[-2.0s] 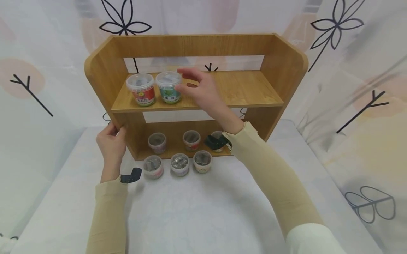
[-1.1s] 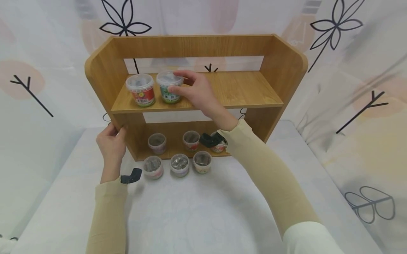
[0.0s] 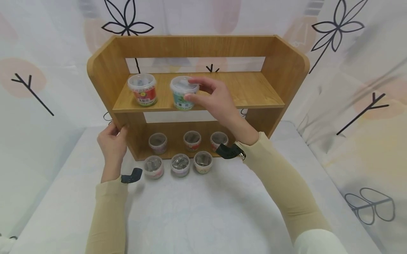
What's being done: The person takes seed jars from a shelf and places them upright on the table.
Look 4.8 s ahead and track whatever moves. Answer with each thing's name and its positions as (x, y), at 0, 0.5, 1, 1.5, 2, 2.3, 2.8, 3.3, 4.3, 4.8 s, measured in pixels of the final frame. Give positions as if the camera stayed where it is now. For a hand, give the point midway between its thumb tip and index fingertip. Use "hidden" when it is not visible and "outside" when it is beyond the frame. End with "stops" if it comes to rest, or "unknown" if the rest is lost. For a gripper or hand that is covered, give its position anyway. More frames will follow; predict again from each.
seed jar with green label: (184, 92) (189, 100) (192, 111) (198, 122) (206, 133) (211, 138) (218, 144) (222, 149) (221, 158) (222, 159)
right hand: (192, 88) (198, 98) (202, 111) (210, 122) (217, 133) (222, 139) (229, 147) (233, 151) (233, 161) (233, 162)

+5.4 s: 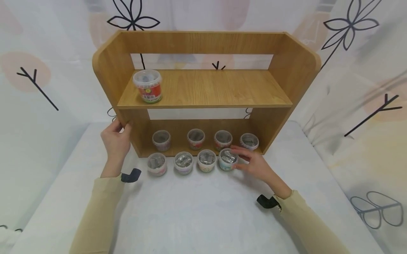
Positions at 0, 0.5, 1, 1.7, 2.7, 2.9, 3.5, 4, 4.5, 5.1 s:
seed jar with red label: (148, 86) (148, 86) (148, 86) (148, 86) (147, 86) (147, 86) (148, 86) (156, 89) (161, 96) (167, 110)
right hand: (237, 160) (239, 146) (225, 130) (194, 102) (152, 83) (153, 83) (154, 83) (163, 86) (169, 96) (178, 112)

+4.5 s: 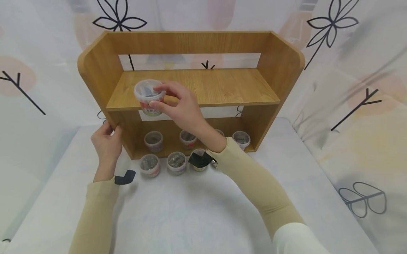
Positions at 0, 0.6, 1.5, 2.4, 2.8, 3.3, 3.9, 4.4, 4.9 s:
seed jar with red label: (150, 97) (157, 111) (190, 122) (221, 135) (234, 139) (242, 143) (244, 151) (244, 159) (245, 159)
right hand: (158, 96) (167, 112) (200, 123) (231, 136) (243, 140) (251, 146) (253, 153) (254, 162) (255, 162)

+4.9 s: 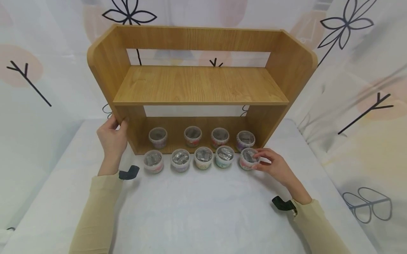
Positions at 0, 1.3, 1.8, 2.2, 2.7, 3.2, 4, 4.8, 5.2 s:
right hand: (259, 162) (286, 122) (284, 114) (282, 115) stops

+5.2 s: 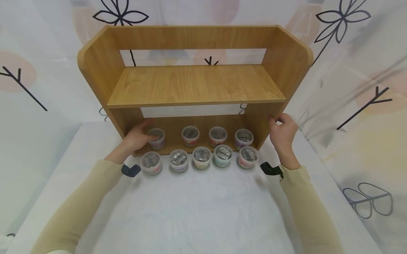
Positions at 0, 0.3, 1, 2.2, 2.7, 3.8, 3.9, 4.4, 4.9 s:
seed jar with pink label: (156, 138) (156, 138) (156, 138) (163, 144) (174, 148) (203, 166) (205, 166) (218, 170) (231, 174)
left hand: (162, 128) (163, 132) (163, 135) (170, 142) (183, 147) (212, 165) (215, 166) (228, 170) (241, 172)

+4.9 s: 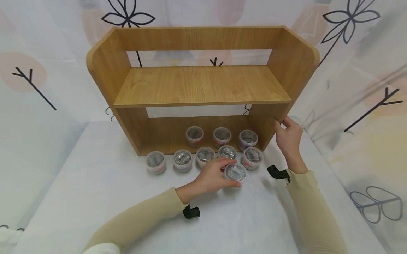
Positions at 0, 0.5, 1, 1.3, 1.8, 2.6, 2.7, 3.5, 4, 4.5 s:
left hand: (244, 173) (252, 175) (253, 174) (253, 174) (249, 173) (236, 161) (233, 158) (208, 130) (202, 123) (200, 129)

